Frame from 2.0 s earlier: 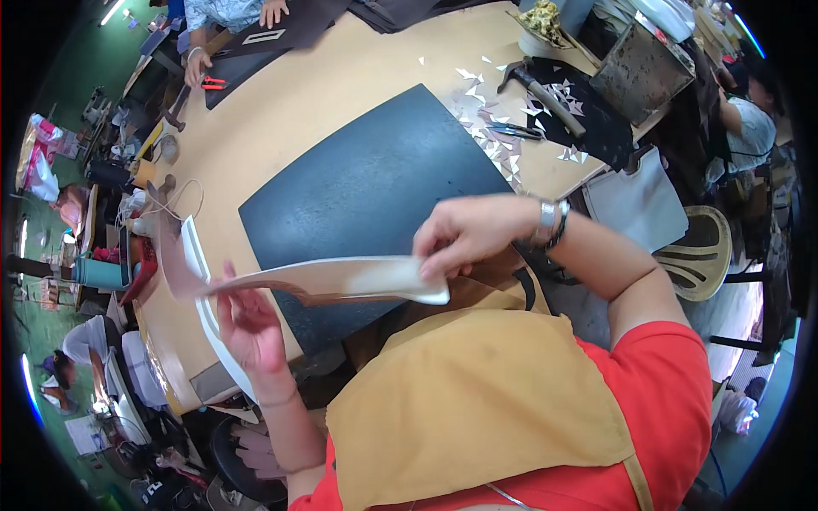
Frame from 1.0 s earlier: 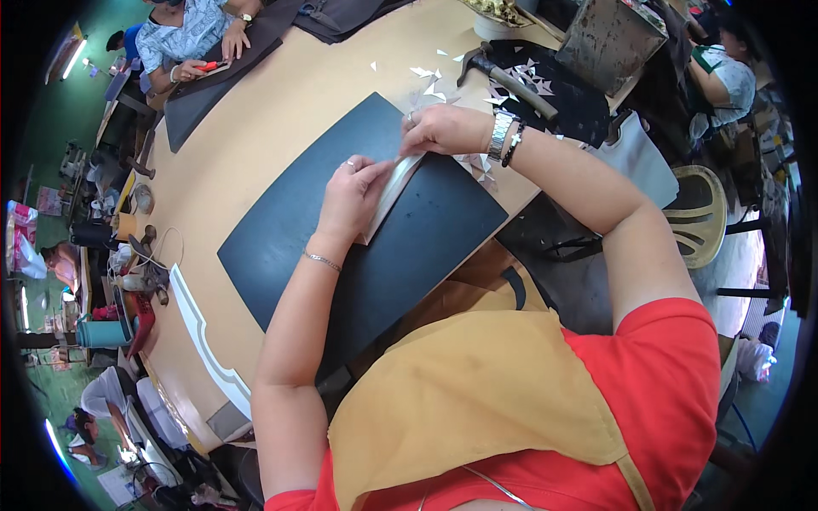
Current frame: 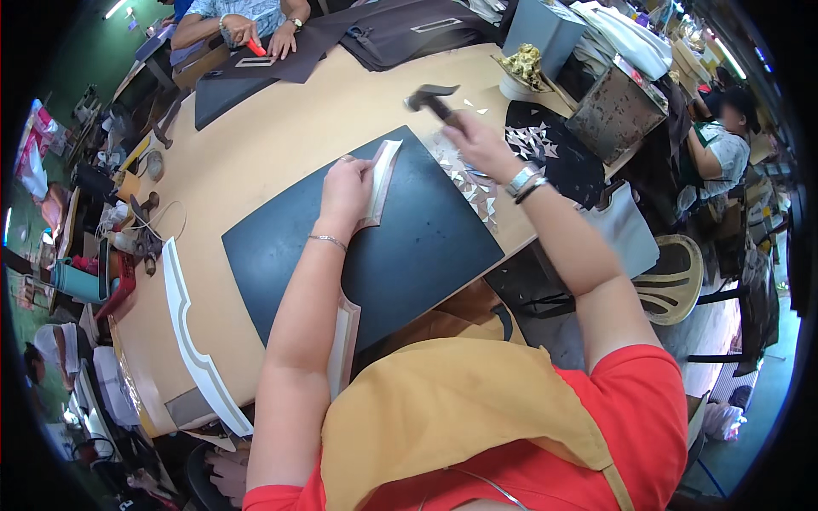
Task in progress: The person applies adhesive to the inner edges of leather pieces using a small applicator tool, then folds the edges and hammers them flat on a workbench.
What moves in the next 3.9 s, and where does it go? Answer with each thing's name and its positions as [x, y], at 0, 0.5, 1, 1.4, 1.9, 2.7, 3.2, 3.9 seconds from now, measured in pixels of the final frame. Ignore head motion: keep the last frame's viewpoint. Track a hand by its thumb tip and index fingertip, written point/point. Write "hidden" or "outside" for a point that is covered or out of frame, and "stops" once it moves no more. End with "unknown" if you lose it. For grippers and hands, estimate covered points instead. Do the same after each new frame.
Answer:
curved white leather piece with folded pink edges: [362, 224] [345, 248] [340, 264] [337, 275] [336, 276] [331, 291] [328, 298] [344, 245]
hammer with wooden handle: [446, 115] [400, 149] [387, 176] [377, 198] [366, 216] [349, 257] [348, 273] [360, 224]
left hand: [369, 168]/[372, 161] [359, 190]/[363, 177] [349, 213]/[353, 200] [340, 236]/[343, 223] [331, 264]/[334, 249] [325, 306]/[324, 290] [321, 328]/[321, 310] [333, 266]/[334, 254]
right hand: [451, 129]/[457, 125] [406, 162]/[422, 161] [396, 184]/[415, 181] [389, 205]/[406, 199] [381, 228]/[399, 217] [369, 264]/[382, 249] [368, 281]/[379, 265] [374, 236]/[392, 223]

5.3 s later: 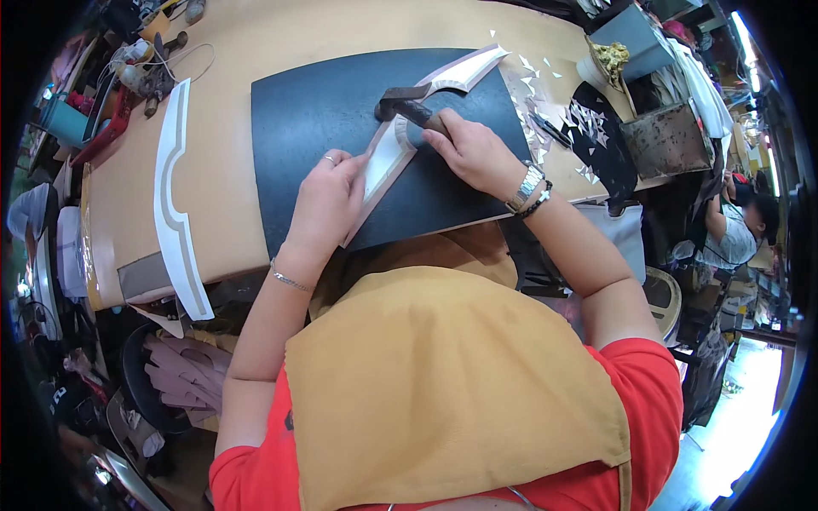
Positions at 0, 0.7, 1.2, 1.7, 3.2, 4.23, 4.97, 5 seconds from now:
curved white leather piece with folded pink edges: [401, 115] [402, 110] [394, 117] [393, 125] [376, 73] [93, 300] hidden hidden
hammer with wooden handle: [421, 116] [400, 145] [386, 166] [378, 200] [507, 117] [581, 111] [581, 121] [581, 121]
left hand: [357, 178]/[365, 157] [341, 206]/[350, 186] [334, 224]/[339, 205] [330, 237]/[330, 223] [378, 83]/[379, 75] [64, 281]/[67, 265] [155, 255]/[140, 252] [164, 245]/[142, 241]
right hand: [424, 142]/[443, 138] [412, 165]/[430, 157] [402, 184]/[420, 173] [396, 199]/[410, 185] [512, 146]/[511, 130] [571, 118]/[576, 101] [508, 131]/[507, 126] [501, 135]/[501, 128]

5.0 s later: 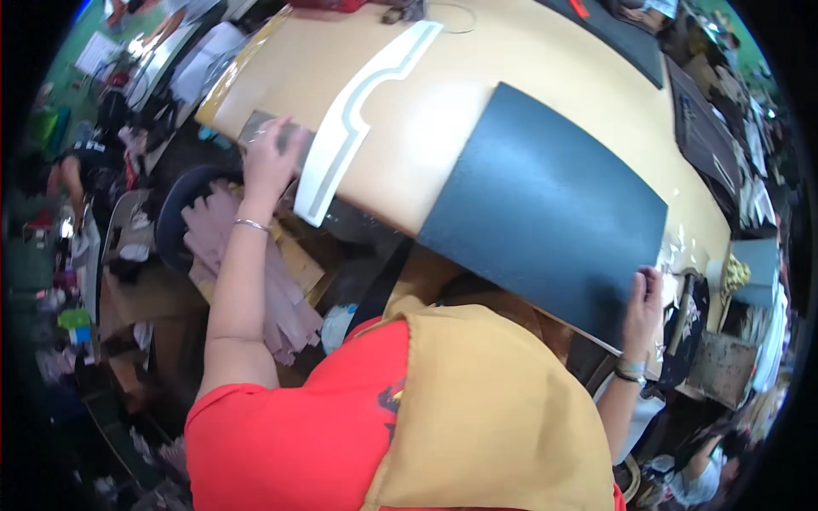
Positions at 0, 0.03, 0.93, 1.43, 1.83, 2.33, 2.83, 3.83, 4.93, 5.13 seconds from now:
curved white leather piece with tan stripe: [350, 102] [350, 102] [572, 197] [578, 200] [579, 200] [580, 205] [580, 210] [561, 254] [568, 260] [571, 269]
small dark snips: hidden hidden [616, 295] [620, 288] [620, 291] [620, 292] [614, 295] [624, 299] [627, 266] [629, 265]
left hand: [301, 131]/[286, 117] [316, 131]/[297, 110] [570, 238]/[574, 212] [567, 253]/[575, 227] [568, 256]/[576, 228] unknown
right hand: [639, 277]/[640, 271] [633, 276]/[636, 271] [601, 271]/[579, 272] [594, 271]/[571, 286] [594, 276]/[574, 293] [594, 278]/[571, 294] [599, 269]/[576, 281] [576, 290]/[575, 281] [602, 246]/[579, 260] [606, 244]/[582, 255]

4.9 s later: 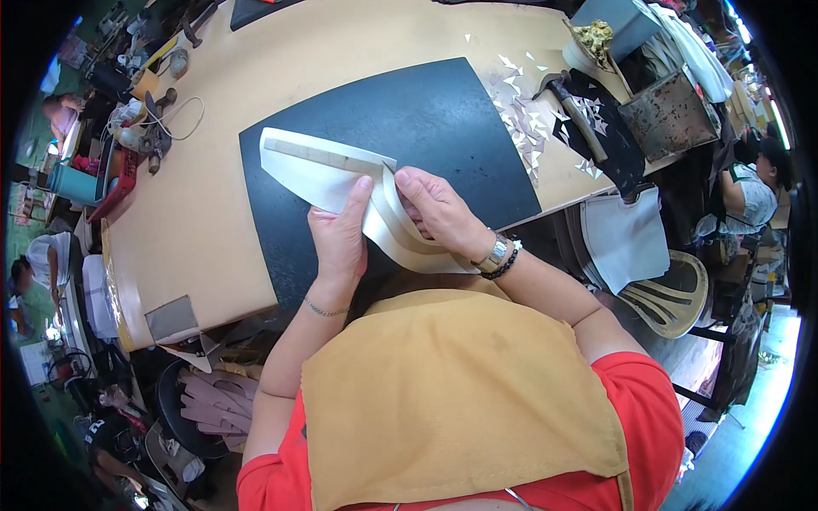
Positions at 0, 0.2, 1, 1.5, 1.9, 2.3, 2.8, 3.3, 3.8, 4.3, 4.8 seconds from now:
curved white leather piece with tan stripe: [381, 215] [391, 218] [308, 168] [334, 164] [336, 179] [340, 183] [339, 188] [340, 188] [339, 192] stops
small dark snips: [401, 181] [405, 177] [516, 114] [411, 187] [395, 216] [383, 228] [380, 232] [383, 231] [389, 226] [379, 229] [378, 228]
left hand: [366, 181]/[359, 165] [376, 184]/[369, 167] [299, 176]/[316, 164] [348, 198]/[337, 165] [347, 212]/[340, 184] [352, 227]/[343, 195] [350, 231]/[343, 202] [353, 235]/[345, 205] stops
right hand: [400, 171]/[396, 201] [403, 166]/[396, 194] [497, 119]/[511, 112] [410, 181]/[406, 197] [392, 205]/[392, 235] [381, 220]/[391, 251] [379, 225]/[392, 253] [381, 224]/[392, 251] [387, 220]/[398, 248] [379, 222]/[392, 250] [377, 220]/[391, 247]

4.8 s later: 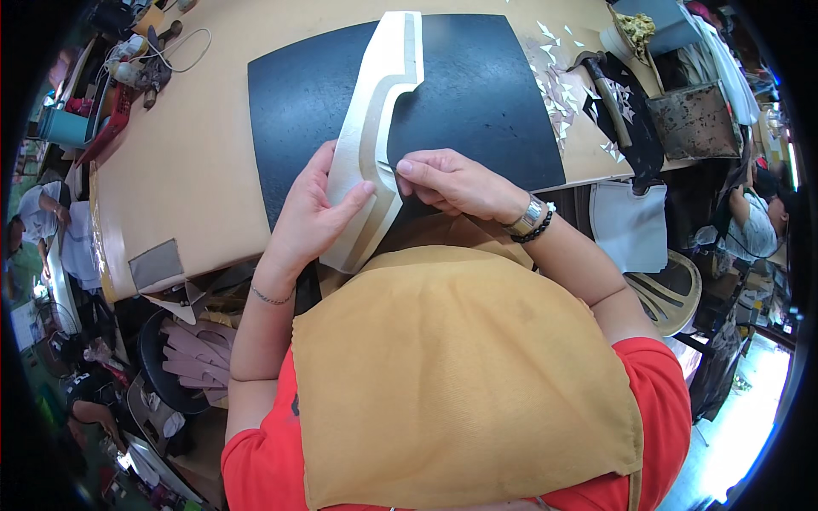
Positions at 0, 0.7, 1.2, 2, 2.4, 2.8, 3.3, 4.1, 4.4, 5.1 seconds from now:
curved white leather piece with tan stripe: [362, 132] [362, 130] [352, 130] [345, 137] [349, 141] [349, 143] [348, 144] [348, 145] [350, 148] [353, 150]
small dark snips: [400, 172] [410, 168] [411, 168] [439, 143] [440, 146] [441, 151] [441, 158] [435, 154] [427, 152] [426, 158]
left hand: [373, 183]/[367, 149] [372, 184]/[366, 149] [355, 177]/[349, 145] [373, 122]/[378, 105] [374, 126]/[379, 108] [375, 129]/[380, 109] [372, 131]/[379, 115] [370, 134]/[379, 118] [375, 135]/[383, 118] [378, 140]/[386, 118]
right hand: [401, 163]/[411, 195] [408, 158]/[415, 191] [413, 156]/[417, 187] [432, 119]/[425, 156] [430, 123]/[428, 158] [433, 127]/[429, 165] [431, 134]/[429, 169] [424, 130]/[421, 167] [418, 129]/[417, 166] [417, 139]/[420, 173]

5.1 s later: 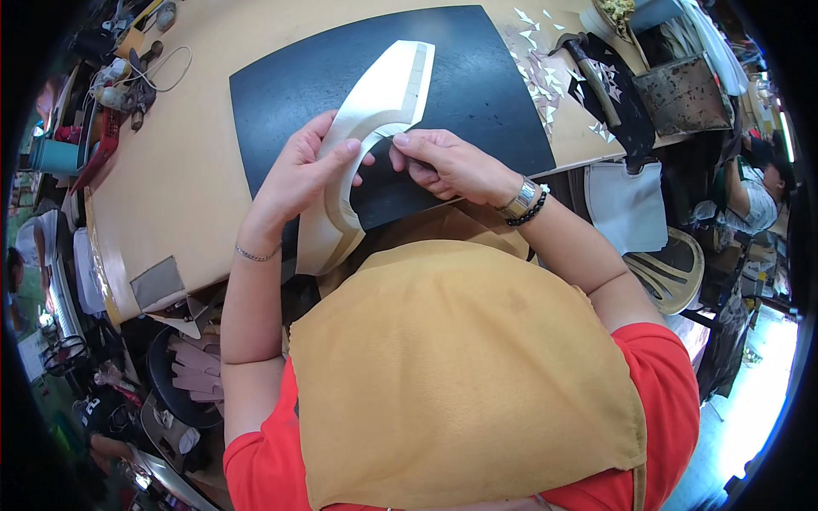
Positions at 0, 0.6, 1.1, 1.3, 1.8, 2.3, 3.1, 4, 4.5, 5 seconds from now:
curved white leather piece with tan stripe: [337, 153] [339, 155] [341, 153] [342, 151] [345, 149] [356, 150] [376, 138] [369, 144] [366, 152] [365, 154]
hammer with wooden handle: [589, 74] [589, 74] [589, 74] [589, 74] [589, 74] [589, 74] [589, 74] [555, 35] [451, 56] [422, 81]
small dark snips: [410, 155] [408, 159] [408, 158] [409, 153] [414, 152] [550, 61] hidden [550, 57] stops
left hand: [361, 141]/[368, 118] [364, 142]/[371, 123] [366, 140]/[372, 118] [366, 138]/[372, 118] [360, 131]/[369, 115] [341, 175]/[366, 168] [411, 73]/[405, 65] [384, 91]/[390, 84] [382, 101]/[378, 98] [375, 159]/[351, 128]
right hand: [399, 136]/[406, 170] [398, 140]/[404, 173] [397, 141]/[404, 173] [404, 141]/[408, 174] [413, 135]/[415, 167] [541, 61]/[545, 53] [438, 59]/[430, 53] [551, 65]/[557, 65] [472, 105]/[492, 103] [451, 115]/[471, 111]

